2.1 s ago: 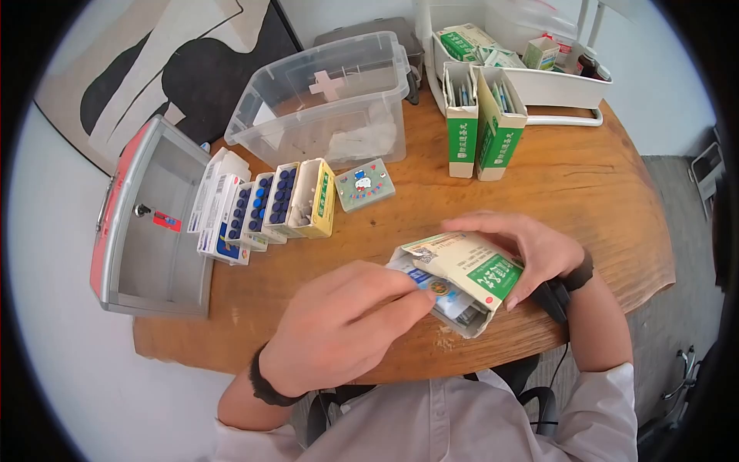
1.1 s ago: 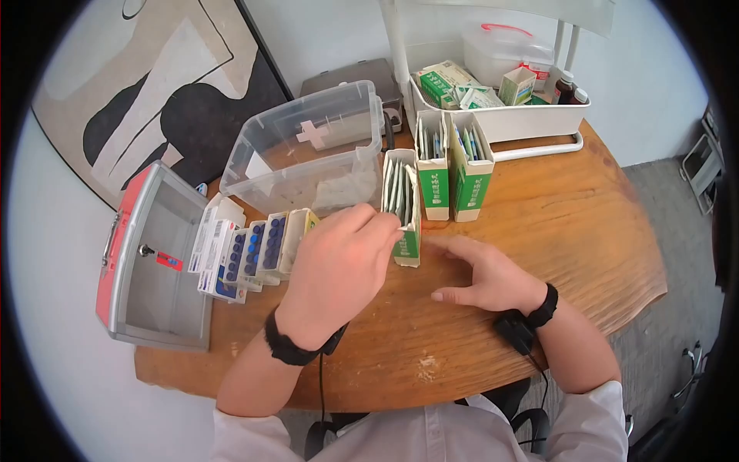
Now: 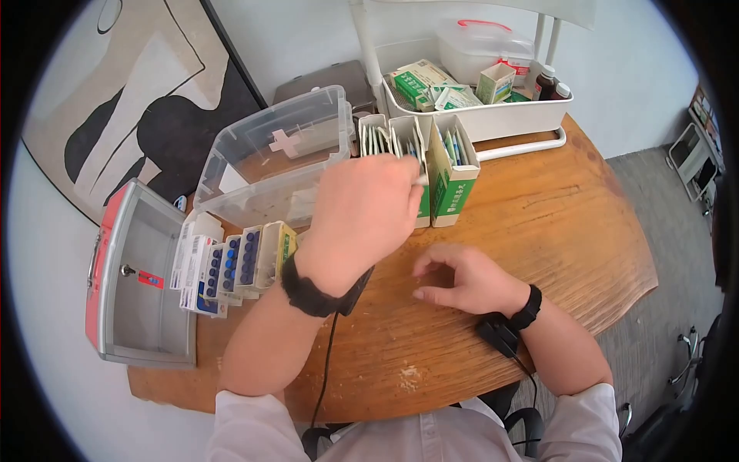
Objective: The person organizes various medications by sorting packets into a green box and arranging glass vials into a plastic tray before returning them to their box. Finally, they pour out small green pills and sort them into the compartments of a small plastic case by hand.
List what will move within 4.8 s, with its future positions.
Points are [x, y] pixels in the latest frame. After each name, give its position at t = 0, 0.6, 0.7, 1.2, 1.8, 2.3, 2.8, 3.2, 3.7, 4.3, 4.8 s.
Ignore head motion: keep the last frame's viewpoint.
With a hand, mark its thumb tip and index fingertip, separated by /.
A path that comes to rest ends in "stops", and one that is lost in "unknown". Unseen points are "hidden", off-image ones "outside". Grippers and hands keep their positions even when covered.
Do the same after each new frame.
green and cream medicine box: [412, 162] [400, 306] [399, 304] [442, 272] [459, 276] [438, 313] [440, 327] [440, 334] [441, 329] [430, 297] [428, 306]
green and white sachet: hidden hidden hidden hidden hidden [364, 370] [411, 370] hidden hidden hidden hidden
green and white sachet: hidden hidden hidden hidden hidden [302, 326] [302, 326] [302, 326] [302, 326] [323, 326] [335, 342]
left hand: [416, 189]/[405, 184] [310, 354]/[286, 345] [294, 340]/[274, 334] [296, 363]/[283, 333] [387, 332]/[407, 293] [344, 390]/[349, 386] [368, 378]/[388, 371] [367, 377]/[384, 356] [361, 392]/[373, 373] [339, 362]/[330, 330] [333, 393]/[330, 355]
right hand: [419, 301]/[416, 275] [407, 356]/[369, 273] [402, 353]/[357, 272] [452, 327]/[390, 232] [462, 356]/[418, 239] [471, 347]/[401, 266] [468, 357]/[390, 293] [462, 367]/[393, 294] [463, 362]/[399, 287] [454, 350]/[401, 263] [453, 351]/[401, 268]

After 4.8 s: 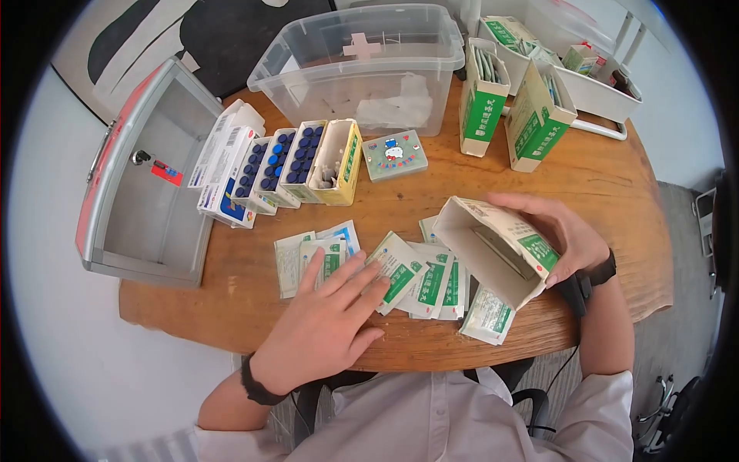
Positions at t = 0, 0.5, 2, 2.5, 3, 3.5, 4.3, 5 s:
green and cream medicine box: [497, 248] [499, 259] [505, 262] [498, 263] [498, 266] [515, 260] [499, 263] [518, 264]
green and white sachet: [395, 269] [399, 266] [462, 300] hidden hidden hidden hidden hidden
green and white sachet: [426, 281] [426, 281] hidden [402, 289] [383, 370] hidden hidden hidden
green and white sachet: [450, 288] [450, 288] [450, 288] [450, 288] [450, 288] [431, 316] [413, 339] [512, 281]
left hand: [376, 333]/[384, 286] [370, 295]/[392, 270] [439, 310]/[478, 289] [375, 344]/[396, 308] [359, 378]/[383, 366] [458, 295]/[481, 261] [372, 375]/[392, 347] [457, 303]/[483, 266]

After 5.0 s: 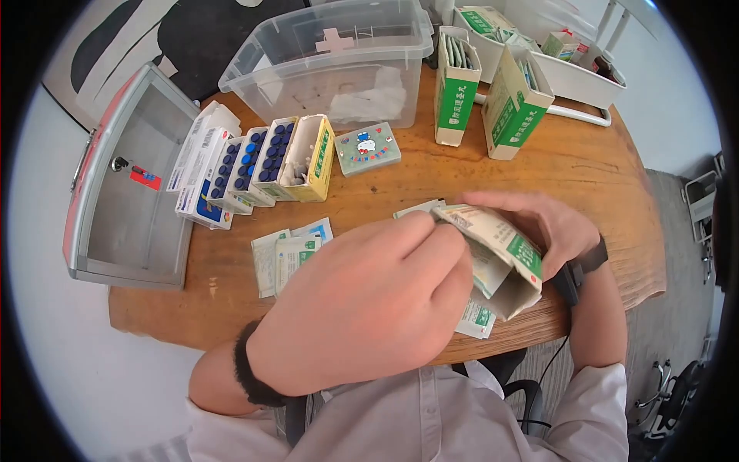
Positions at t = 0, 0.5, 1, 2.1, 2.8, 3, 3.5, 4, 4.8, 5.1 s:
green and cream medicine box: [497, 254] [489, 256] [491, 259] [482, 255] [483, 256] [485, 256] [481, 250] [492, 246] [489, 270] [488, 270]
green and white sachet: [476, 321] [476, 321] [476, 321] [476, 321] [476, 321] [476, 321] [480, 331] [508, 326] hidden hidden
left hand: [428, 296]/[454, 256] [436, 312]/[470, 278] [464, 304]/[489, 279] [407, 344]/[441, 317] [438, 305]/[464, 270] [452, 310]/[483, 272] [454, 368]/[475, 338] [434, 318]/[469, 300] [452, 338]/[480, 304] [464, 338]/[492, 298]
right hand: [529, 299]/[463, 194] [525, 302]/[459, 200] [518, 304]/[461, 200] [522, 304]/[460, 203] [522, 297]/[465, 198] [520, 296]/[465, 194] [532, 284]/[468, 190] [552, 286]/[460, 207] [532, 310]/[457, 221] [530, 309]/[457, 220]

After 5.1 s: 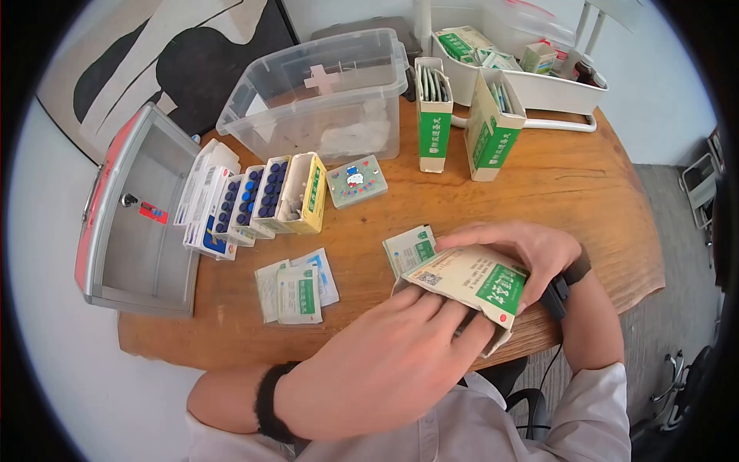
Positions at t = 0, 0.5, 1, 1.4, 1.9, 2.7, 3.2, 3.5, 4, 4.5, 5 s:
green and cream medicine box: [468, 289] [459, 297] [456, 297] [455, 302] [463, 299] [451, 299] [463, 295] [458, 296] [459, 294] [456, 296] [465, 290]
green and white sachet: [299, 293] [299, 293] [332, 338] [353, 368] hidden hidden hidden hidden hidden hidden hidden
green and white sachet: [268, 291] [268, 291] [281, 312] [280, 318] [280, 318] [322, 394] [439, 323] hidden hidden hidden hidden
green and white sachet: [410, 249] [410, 249] [410, 249] [410, 249] [410, 249] [410, 249] [410, 249] [410, 249] [410, 249] [411, 324] [452, 339]
left hand: [444, 352]/[468, 315] [377, 375]/[388, 321] [325, 393]/[338, 360] [344, 394]/[357, 398] [467, 382]/[474, 335] [311, 394]/[328, 378] [391, 336]/[412, 304] [424, 343]/[440, 316] [420, 363]/[463, 343] [394, 374]/[419, 330] [409, 343]/[444, 316]

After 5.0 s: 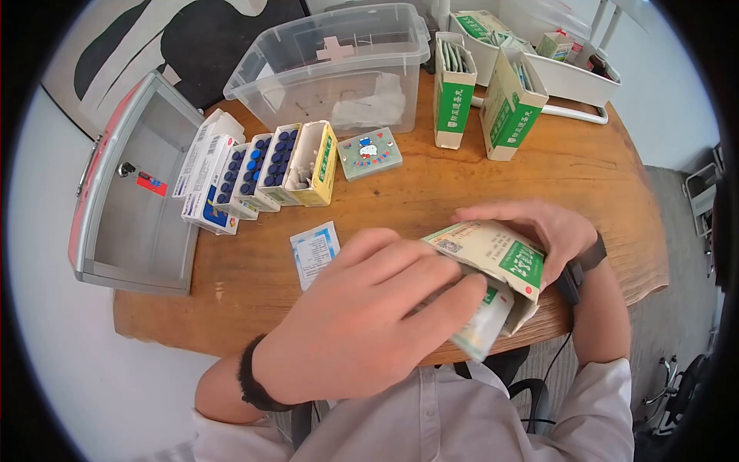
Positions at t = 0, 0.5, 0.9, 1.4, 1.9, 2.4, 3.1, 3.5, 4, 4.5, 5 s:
green and cream medicine box: [491, 266] [478, 273] [478, 273] [488, 271] [517, 262] [574, 194] [486, 92] stops
green and cream medicine box: [513, 104] [513, 104] [513, 104] [513, 104] [513, 104] [523, 168] [427, 280] [443, 250] [428, 217] [537, 191] [538, 265]
blue and white sachet: [314, 251] [348, 333] [366, 370] [469, 297] hidden hidden hidden hidden hidden hidden hidden
left hand: [432, 322]/[474, 291] [351, 291]/[355, 237] [334, 386]/[349, 365] [414, 309]/[442, 282] [462, 167]/[485, 119] [502, 194]/[497, 183] [383, 349]/[383, 345] [415, 343]/[407, 323] [326, 276]/[304, 263] [345, 295]/[365, 255] [410, 244]/[448, 202]
right hand: [533, 304]/[458, 210] [534, 303]/[458, 211] [529, 307]/[457, 213] [526, 307]/[459, 215] [527, 321]/[511, 212] [554, 252]/[561, 185] [496, 156]/[512, 94] [441, 321]/[441, 181] [458, 246]/[377, 166] [555, 237]/[513, 122] [537, 325]/[541, 203]

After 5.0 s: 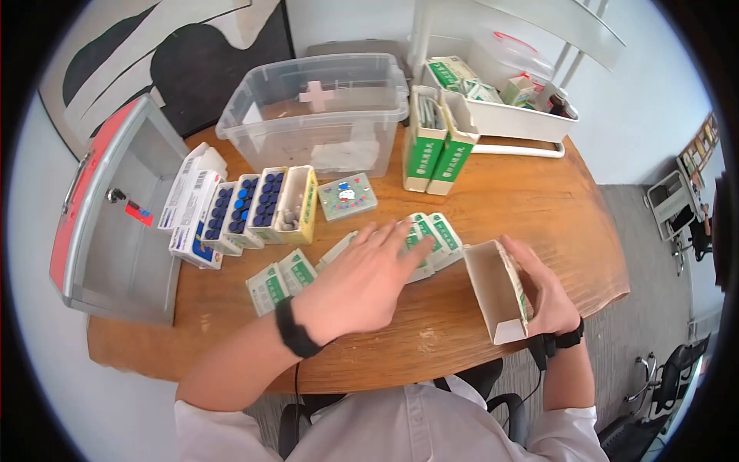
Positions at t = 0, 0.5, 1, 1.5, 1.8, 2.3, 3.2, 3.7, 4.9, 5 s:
green and cream medicine box: [499, 290] [514, 289] [495, 260] [499, 276] [497, 278] [518, 249] [489, 278] [482, 283] [475, 275] [472, 272]
green and white sachet: hidden [419, 267] [510, 291] hidden hidden hidden hidden hidden hidden hidden
left hand: [388, 278]/[420, 242] [392, 294]/[412, 272] [463, 309]/[490, 286] [478, 316]/[498, 287] [476, 314]/[488, 292] [418, 290]/[447, 248] [480, 320]/[508, 287] [466, 333]/[486, 315] [379, 388]/[388, 371] [369, 382]/[378, 361]
right hand: [502, 339]/[499, 238] [549, 325]/[480, 230] [525, 299]/[469, 220] [525, 305]/[470, 228] [519, 309]/[468, 235] [537, 275]/[495, 197] [515, 313]/[463, 233] [519, 310]/[466, 232] [519, 308]/[461, 228] [515, 308]/[458, 227]

